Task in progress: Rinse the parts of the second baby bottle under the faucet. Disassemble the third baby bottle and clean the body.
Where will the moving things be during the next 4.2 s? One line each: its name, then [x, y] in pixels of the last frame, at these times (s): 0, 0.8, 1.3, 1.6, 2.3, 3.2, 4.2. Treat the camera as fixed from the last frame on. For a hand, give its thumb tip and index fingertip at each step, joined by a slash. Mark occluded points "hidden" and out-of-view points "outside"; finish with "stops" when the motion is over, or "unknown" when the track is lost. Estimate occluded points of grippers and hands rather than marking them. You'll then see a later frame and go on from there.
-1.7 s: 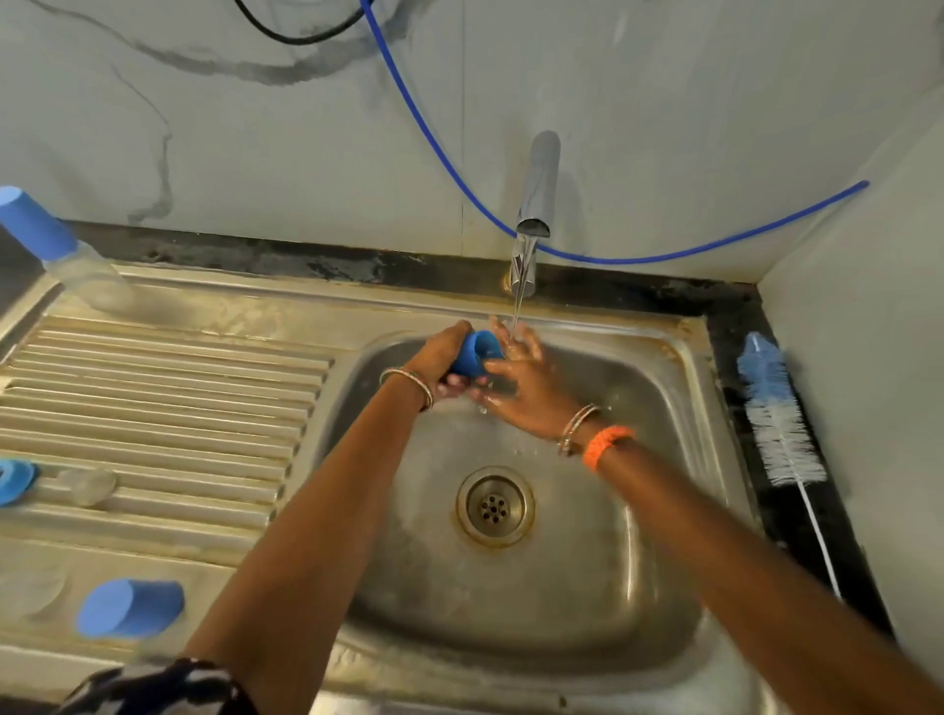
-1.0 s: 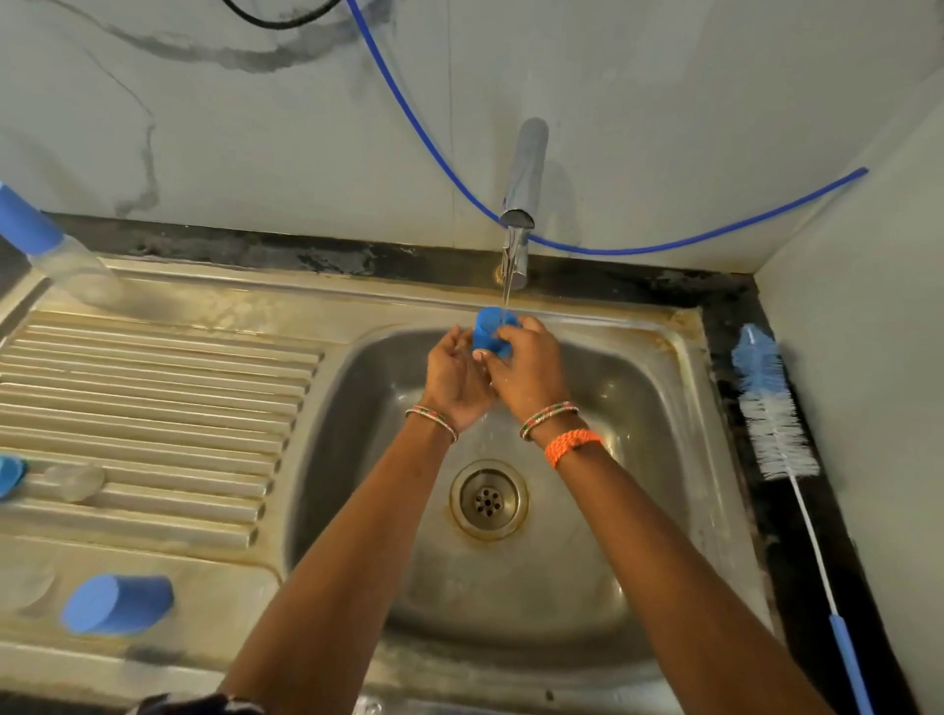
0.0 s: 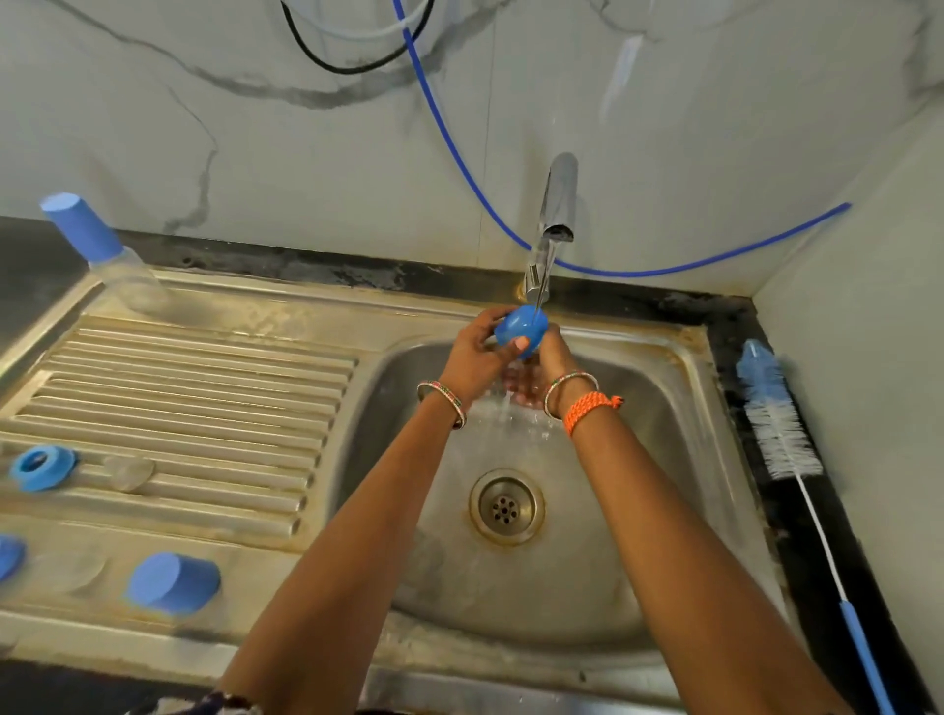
translucent blue dome cap: [522, 329] [198, 439] [212, 476] stops
small clear bottle body: [133, 280] [133, 280] [133, 280] [133, 280] [133, 280] [124, 278] [361, 479]
narrow blue bottle cap: [77, 224] [77, 224] [77, 224] [77, 224] [77, 224] [77, 224] [407, 401]
small blue collar ring: [103, 252] [103, 252] [103, 252] [103, 252] [103, 252] [103, 252] [384, 430]
left hand: [524, 343]/[514, 315] [113, 421]/[119, 385] [200, 364]/[210, 347] [489, 353]/[498, 338] [501, 361]/[503, 330] [115, 289]/[42, 246] [381, 467]/[387, 449]
right hand: [534, 325]/[508, 357] [191, 468]/[176, 420] [312, 403]/[330, 381] [566, 322]/[574, 347] [565, 315]/[587, 302] [59, 241]/[102, 189] [386, 398]/[392, 373]

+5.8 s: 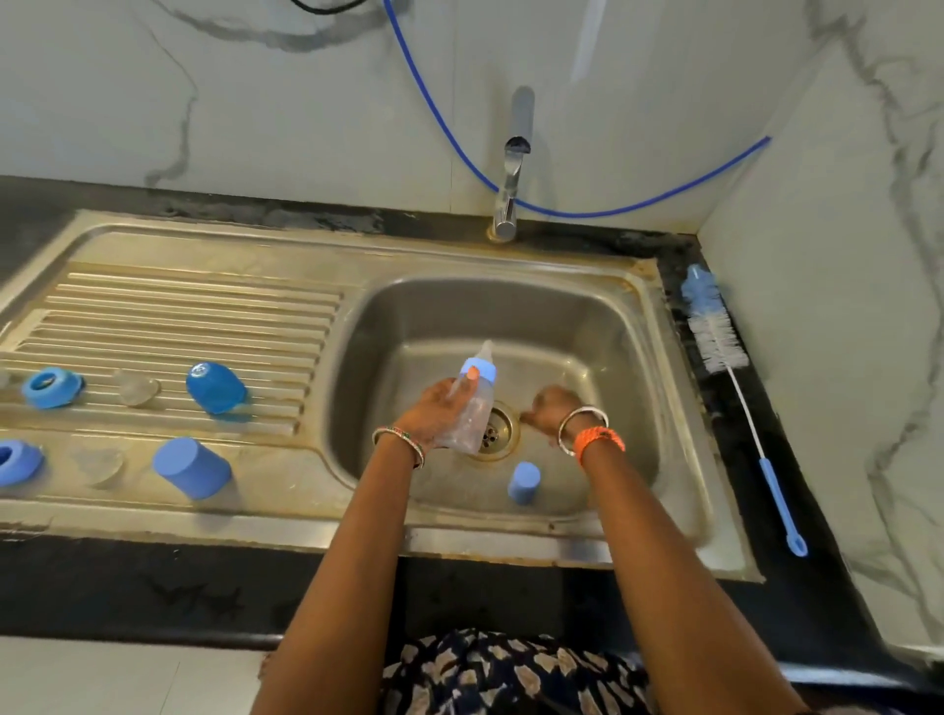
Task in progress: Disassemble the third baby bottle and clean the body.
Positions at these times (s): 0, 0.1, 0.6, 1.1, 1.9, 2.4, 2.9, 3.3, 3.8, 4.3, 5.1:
small clear bottle body: [468, 417] [473, 408] [502, 362] [495, 331] [433, 390] [427, 457] stops
small blue collar ring: [478, 370] [491, 362] [514, 343] [541, 320] [480, 367] [469, 328] [457, 281] [440, 190] [457, 198] [460, 194] [470, 212]
small clear bottle nipple: [485, 351] [502, 341] [544, 323] [580, 310] hidden hidden hidden [471, 170] [479, 179] [488, 187] [493, 212]
left hand: [490, 368]/[482, 399] [515, 389]/[489, 383] [522, 376]/[494, 334] [495, 351]/[467, 317] [384, 362]/[396, 376] [380, 393]/[393, 391] [440, 272]/[471, 274] [418, 177]/[444, 169] [449, 178]/[464, 171] [459, 199]/[457, 164] [476, 206]/[467, 180]
right hand: [510, 420]/[522, 424] [513, 359]/[521, 372] [501, 319]/[507, 354] [537, 288]/[527, 314] [451, 378]/[457, 374] [436, 463]/[428, 455] [450, 214]/[427, 258] [460, 171]/[455, 157] [475, 163]/[468, 162] [482, 187]/[480, 176] [487, 207]/[481, 195]

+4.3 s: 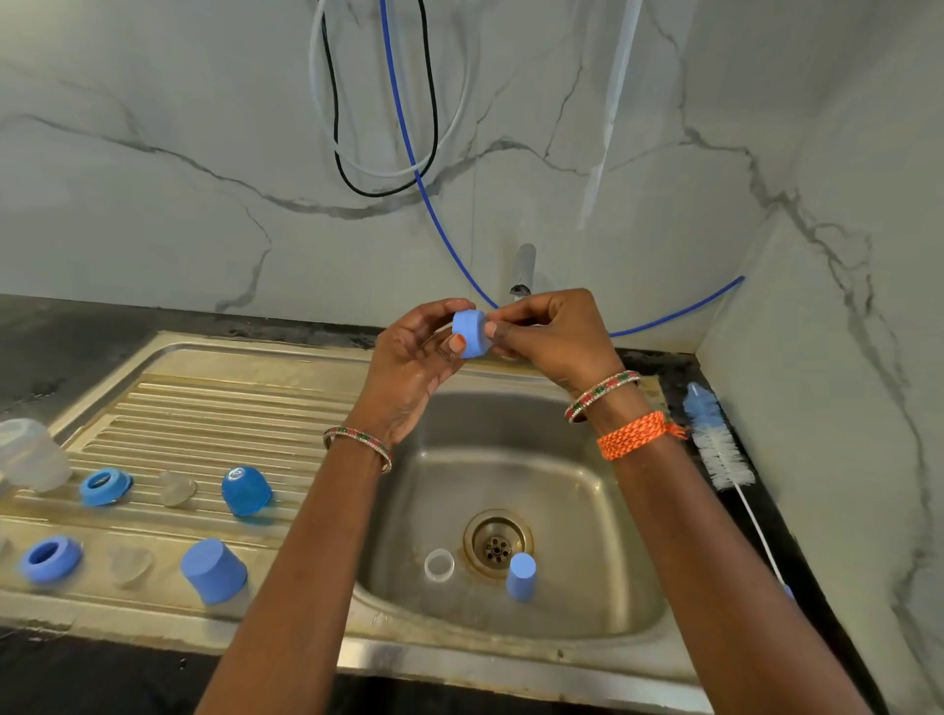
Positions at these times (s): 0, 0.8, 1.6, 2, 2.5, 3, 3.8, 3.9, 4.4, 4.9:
small clear bottle body: [438, 566] [438, 566] [438, 566] [438, 566] [438, 566] [430, 574] [598, 491] [615, 492] [565, 447] [431, 392]
small blue collar ring: [469, 333] [477, 346] [459, 488] [439, 516] stops
small clear bottle nipple: [491, 329] [496, 345] [427, 437] [441, 459] hidden hidden hidden hidden hidden [464, 508]
blue and white bottle brush: [723, 458] [723, 458] [723, 458] [723, 458] [723, 458] [723, 458] [722, 459] [719, 459] [639, 419] [560, 427]
left hand: [467, 339]/[467, 311] [480, 346]/[475, 322] [420, 452]/[427, 437] [432, 474]/[427, 457] [415, 447]/[427, 441] [401, 454]/[412, 442] [585, 461]/[595, 485] [605, 463]/[611, 486] [554, 422]/[567, 444] [410, 369]/[437, 382]
right hand: [487, 328]/[485, 319] [492, 342]/[488, 332] [456, 501]/[454, 485] [442, 484]/[436, 438] [475, 492]/[459, 452] [441, 587]/[418, 556] [761, 535]/[759, 533] [754, 519]/[765, 521] [703, 514]/[685, 498] [668, 515]/[638, 483]

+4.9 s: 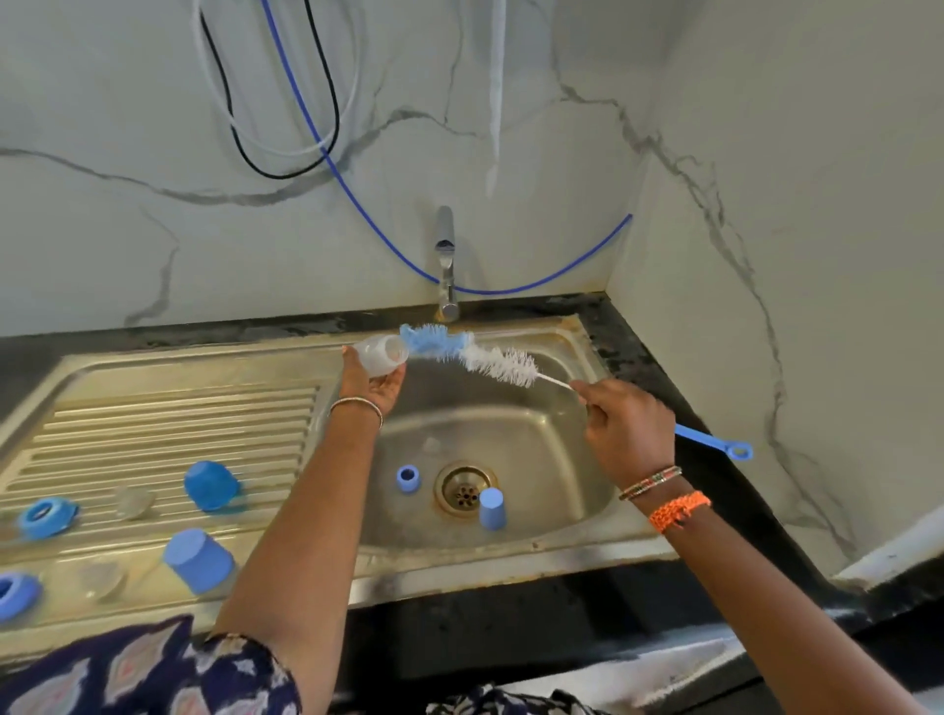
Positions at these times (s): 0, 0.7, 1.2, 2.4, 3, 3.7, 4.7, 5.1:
small clear bottle body: [379, 355] [379, 352] [364, 328] [357, 339] [350, 354] [331, 345] [338, 344] [331, 334]
blue and white bottle brush: [501, 364] [475, 367] [436, 353] [422, 343] [417, 353] [401, 345] [411, 352] [405, 358]
left hand: [355, 337]/[383, 346] [365, 324]/[380, 351] [347, 304]/[377, 320] [370, 306]/[371, 324] [323, 331]/[340, 339] [318, 330]/[331, 325] [318, 320]/[339, 327] [295, 311]/[325, 313]
right hand: [598, 405]/[572, 387] [580, 393]/[548, 367] [499, 380]/[510, 401] [557, 349]/[563, 365] [577, 330]/[581, 319] [565, 341]/[549, 338] [567, 369]/[564, 373] [547, 412]/[552, 439]

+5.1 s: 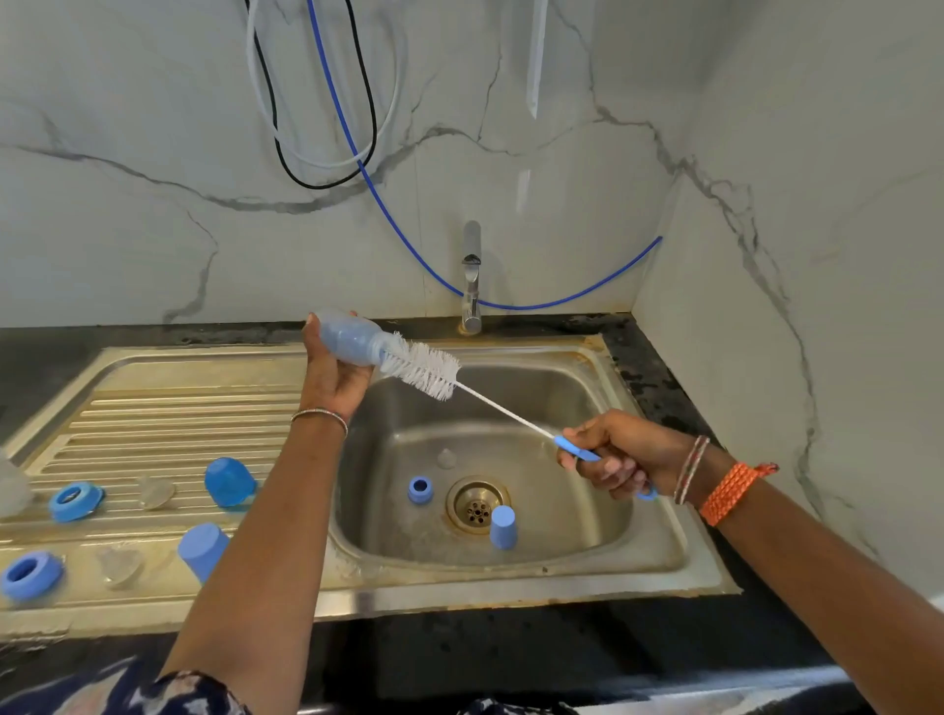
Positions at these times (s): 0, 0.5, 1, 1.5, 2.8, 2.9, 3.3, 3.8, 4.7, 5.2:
small clear bottle body: [354, 341] [352, 358] [357, 355] [358, 384] [359, 361] [358, 360] [358, 346] [366, 348] [375, 357] [359, 353]
blue and white bottle brush: [425, 369] [418, 378] [423, 364] [419, 381] [423, 372] [426, 368] [438, 372] [434, 381] [443, 358] [435, 349]
left hand: [322, 317]/[350, 320] [321, 335]/[342, 334] [331, 329]/[353, 334] [340, 355]/[360, 371] [339, 336]/[355, 343] [337, 337]/[362, 339] [353, 318]/[365, 331] [357, 316]/[381, 325] [353, 340]/[380, 345] [341, 336]/[367, 343]
right hand: [564, 432]/[568, 460] [555, 429]/[551, 449] [587, 412]/[571, 399] [576, 393]/[573, 390] [594, 397]/[592, 396] [598, 400]/[589, 386] [585, 425]/[579, 435] [579, 436]/[580, 467] [604, 381]/[585, 379] [593, 369]/[579, 364]

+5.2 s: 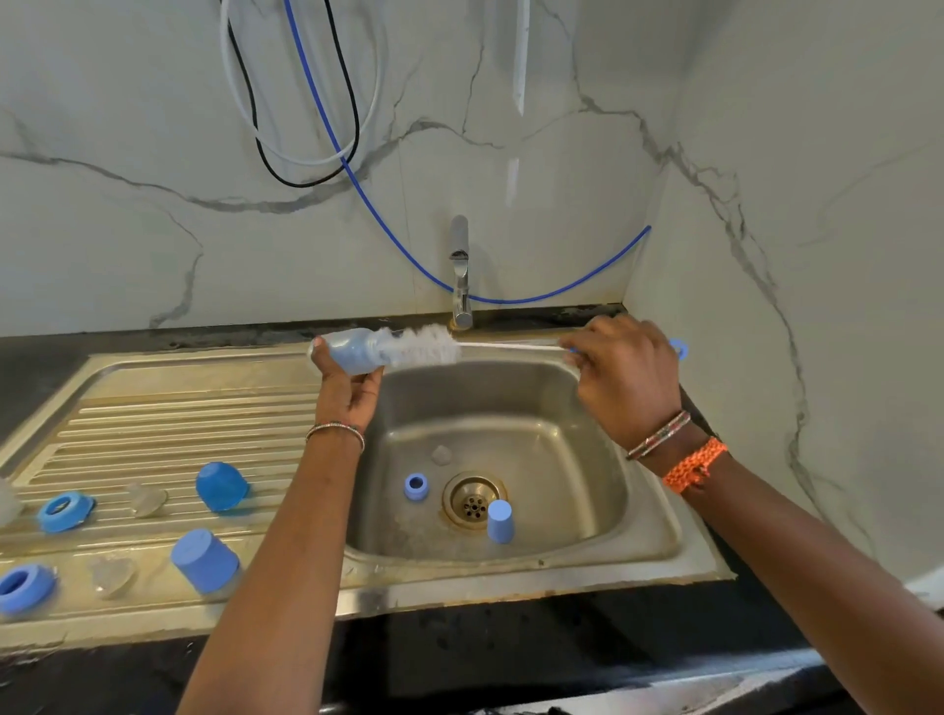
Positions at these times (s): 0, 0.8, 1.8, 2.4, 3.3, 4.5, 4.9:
small clear bottle body: [348, 352] [340, 317] [356, 321] [358, 319] [319, 316] [347, 319] [378, 345]
blue and white bottle brush: [423, 346] [447, 267] [402, 323] [396, 282] [382, 302] [401, 286] [402, 307]
left hand: [329, 337]/[356, 343] [332, 311]/[314, 323] [361, 319]/[331, 308] [366, 313]/[340, 305] [330, 310]/[301, 305] [362, 324]/[335, 302] [388, 354]/[363, 327]
right hand: [582, 362]/[569, 357] [554, 363]/[533, 363] [496, 392]/[469, 359] [489, 364]/[466, 333] [495, 383]/[464, 351] [491, 373]/[472, 347] [491, 385]/[469, 355]

